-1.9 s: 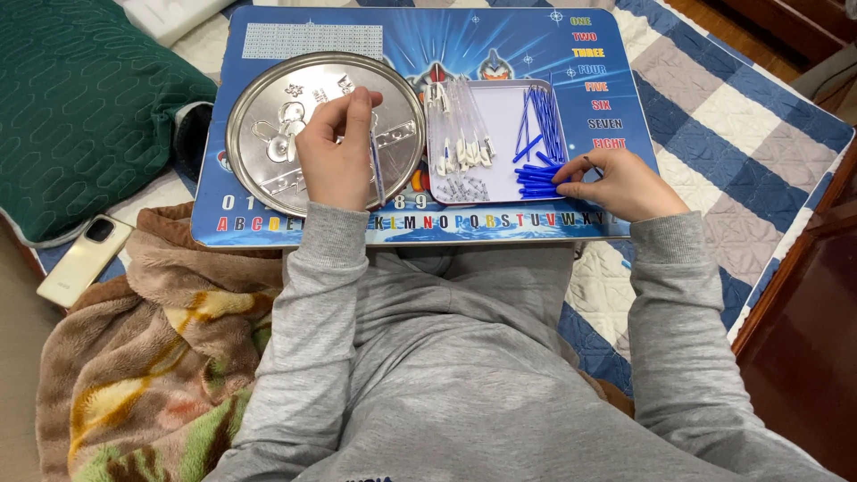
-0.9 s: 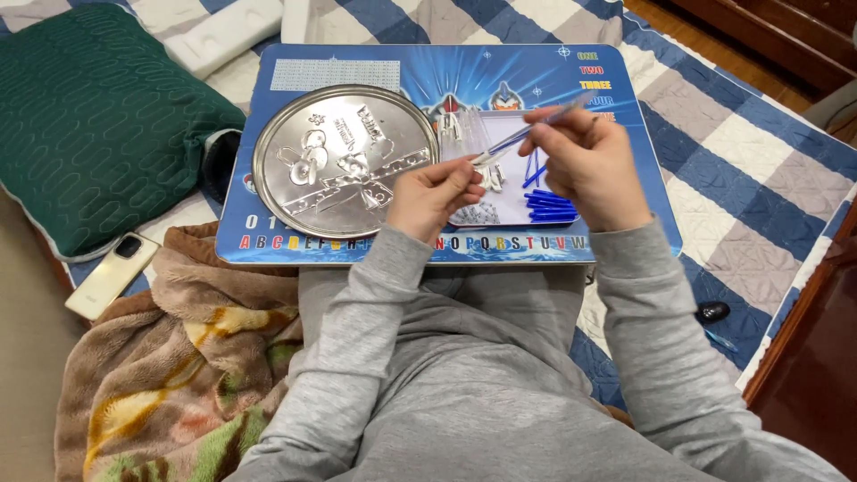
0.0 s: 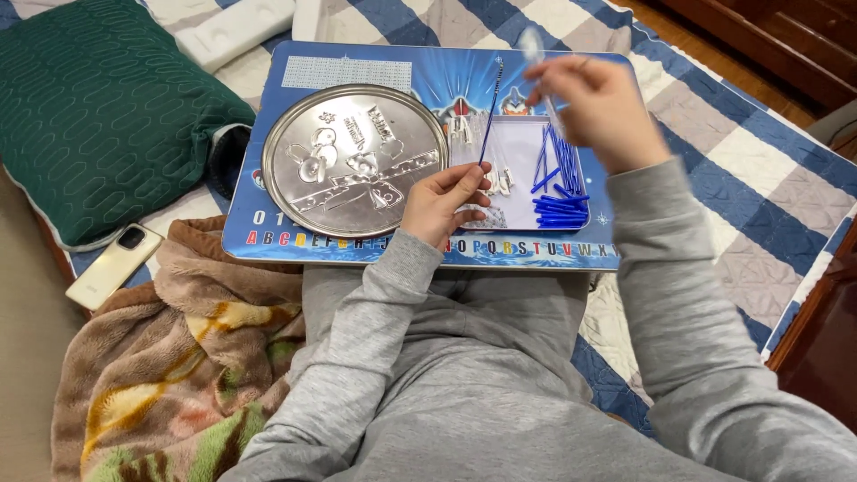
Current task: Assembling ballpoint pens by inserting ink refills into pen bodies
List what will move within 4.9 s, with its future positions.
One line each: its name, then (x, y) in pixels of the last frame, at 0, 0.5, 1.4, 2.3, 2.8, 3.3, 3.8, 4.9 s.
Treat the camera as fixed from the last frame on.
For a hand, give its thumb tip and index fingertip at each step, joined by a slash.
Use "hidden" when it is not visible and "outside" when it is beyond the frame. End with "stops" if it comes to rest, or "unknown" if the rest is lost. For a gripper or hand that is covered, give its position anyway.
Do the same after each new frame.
clear pen barrel with white clip: (544, 80) (507, 151) hidden hidden hidden hidden hidden hidden
thin blue ink refill: (490, 115) (492, 116) (497, 124) (505, 147) (590, 114) (569, 152) (563, 156) hidden
left hand: (481, 172)/(490, 168) (481, 169)/(486, 167) (474, 171)/(478, 169) (488, 183)/(486, 179) (479, 175)/(485, 178) (453, 168)/(461, 169) (448, 168)/(459, 170) (443, 166)/(454, 167)
right hand: (535, 90)/(519, 95) (508, 155)/(510, 139) (538, 90)/(529, 101) (508, 143)/(497, 151) (582, 97)/(581, 119) (558, 143)/(567, 145) (556, 135)/(571, 138) (600, 124)/(600, 118)

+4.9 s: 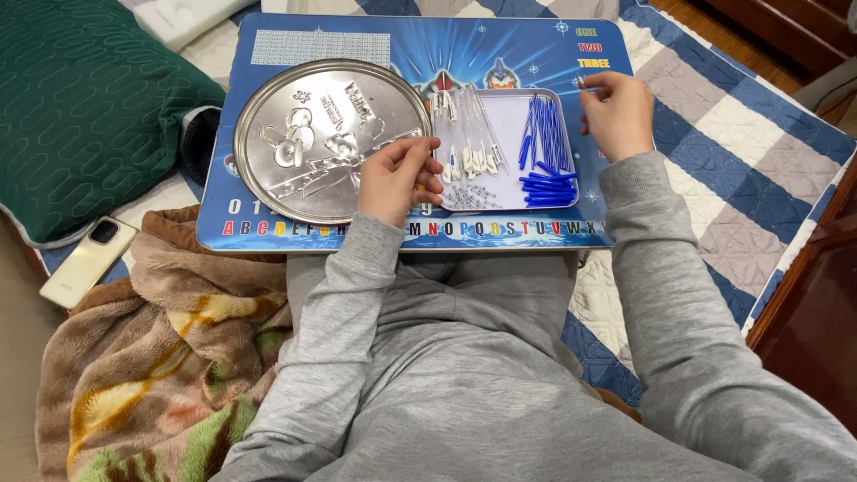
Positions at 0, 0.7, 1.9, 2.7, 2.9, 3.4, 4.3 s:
rectangular tray of pen parts: (503, 150) (503, 150) (518, 154) (528, 159) stops
left hand: (426, 144)/(438, 145) (446, 165)/(448, 165) (415, 215)/(430, 196) (427, 215)/(436, 205) stops
right hand: (589, 95)/(588, 89) (611, 120)/(618, 121) (590, 167)/(586, 152) (564, 187)/(571, 170) (565, 189)/(570, 171) (577, 183)/(576, 172) (506, 151)/(515, 137)

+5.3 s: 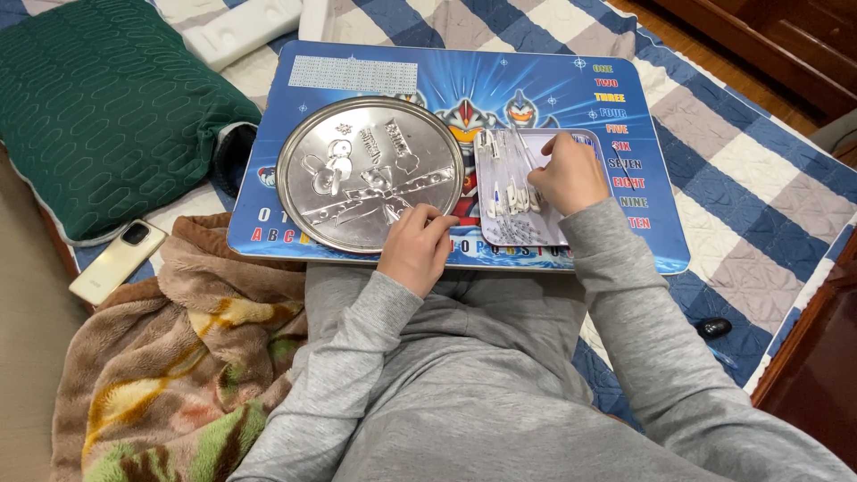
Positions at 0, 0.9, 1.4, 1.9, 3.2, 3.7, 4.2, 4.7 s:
clear pen barrel with white clip: (526, 155) (538, 164) (479, 186) (464, 203) (459, 209) (476, 227) (475, 231) (476, 222)
left hand: (444, 233)/(454, 224) (499, 203)/(500, 182) (460, 185)/(456, 173) (442, 174)/(450, 175) (476, 212)/(480, 189) (504, 226)/(508, 212) (501, 231)/(505, 219) (497, 223)/(498, 206)
right hand: (537, 171)/(545, 157) (521, 189)/(517, 172) (526, 217)/(525, 202) (526, 223)/(527, 213) (542, 214)/(552, 211) (522, 230)/(519, 221) (521, 227)/(517, 219) (511, 218)/(502, 199)

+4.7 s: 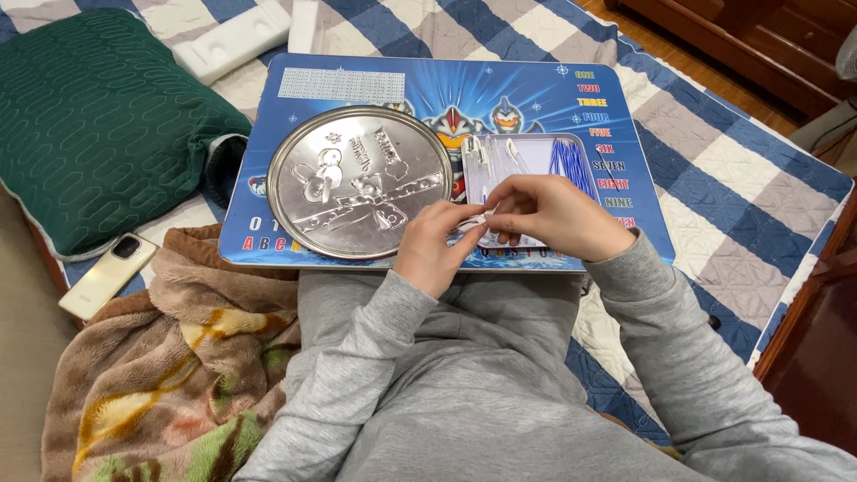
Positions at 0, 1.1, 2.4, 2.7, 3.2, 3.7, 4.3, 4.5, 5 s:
clear pen barrel with white clip: (462, 228) (452, 225) (448, 227) (441, 226) (447, 230) (449, 223) (453, 228) stops
thin blue ink refill: hidden (569, 168) (524, 206) (521, 206) (507, 213) hidden hidden hidden hidden
left hand: (482, 228)/(483, 211) (475, 223)/(470, 208) (481, 220)/(473, 217) (479, 224)/(464, 218) (484, 232)/(469, 222) (475, 220)/(473, 206) stops
right hand: (495, 222)/(486, 204) (569, 179)/(591, 182) (526, 206)/(518, 202) (526, 210)/(517, 206) (511, 218)/(504, 211) (554, 206)/(559, 192) (561, 217)/(570, 209) (562, 214)/(569, 211) (558, 195)/(568, 194)

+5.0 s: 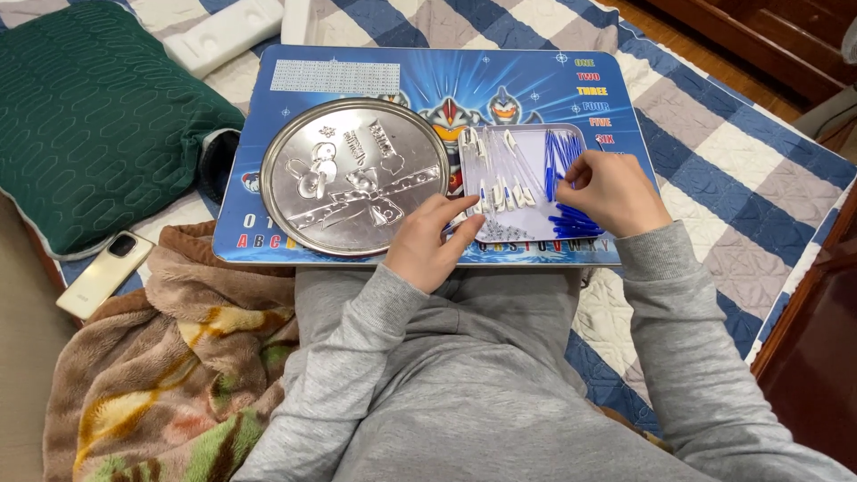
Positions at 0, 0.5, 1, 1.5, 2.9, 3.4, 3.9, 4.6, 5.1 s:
clear pen barrel with white clip: (453, 222) (454, 227) (452, 225) (452, 223) (465, 223) (466, 213) (471, 214) (472, 211) (304, 147)
blue pen plunger: (565, 191) (500, 200) (502, 193) (497, 197) (505, 210) (511, 192) (517, 198) (525, 197) (394, 156)
left hand: (476, 221)/(476, 202) (479, 217)/(485, 209) (481, 212)/(483, 201) (482, 210)/(484, 202) (483, 220)/(488, 206) (482, 209)/(489, 198) (487, 210)/(495, 199) (472, 206)/(479, 195) (295, 158)/(302, 149)
right hand: (557, 186)/(568, 185) (501, 197)/(501, 175) (507, 193)/(507, 176) (508, 193)/(502, 172) (516, 199)/(500, 202) (534, 170)/(490, 182) (529, 179)/(495, 194) (546, 167)/(502, 184) (572, 160)/(534, 172)

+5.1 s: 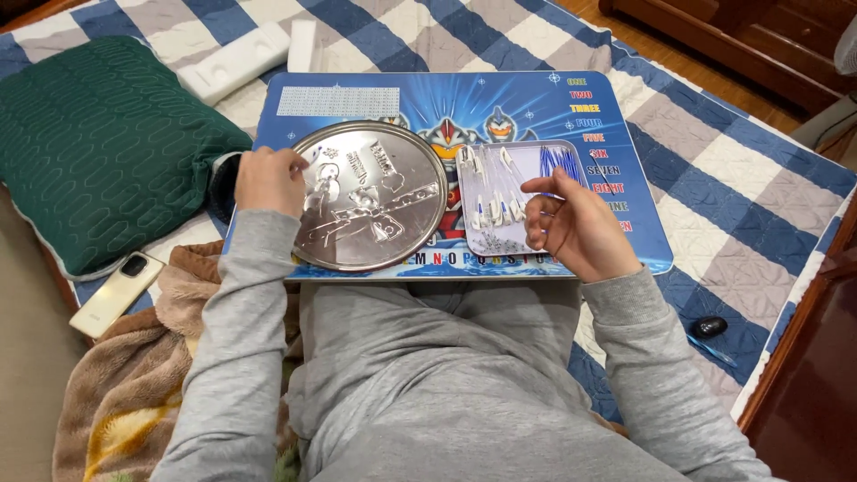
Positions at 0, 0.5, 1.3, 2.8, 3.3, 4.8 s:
clear pen barrel with white clip: (305, 167) (311, 176) (294, 174) (289, 184) stops
blue pen plunger: (391, 174) (326, 155) hidden (290, 152) stops
clear pen barrel with white clip: hidden hidden (518, 181) (452, 197) (425, 197) (451, 209)
left hand: (297, 178)/(304, 170) (301, 183)/(307, 171) (294, 180)/(295, 173) (442, 169)/(445, 159) (427, 173)/(434, 167) (465, 206)/(470, 193)
right hand: (559, 174)/(524, 186) (542, 184)/(517, 191) (538, 180)/(537, 174) (474, 208)/(466, 195) (485, 230)/(482, 223) (481, 208)/(480, 198)

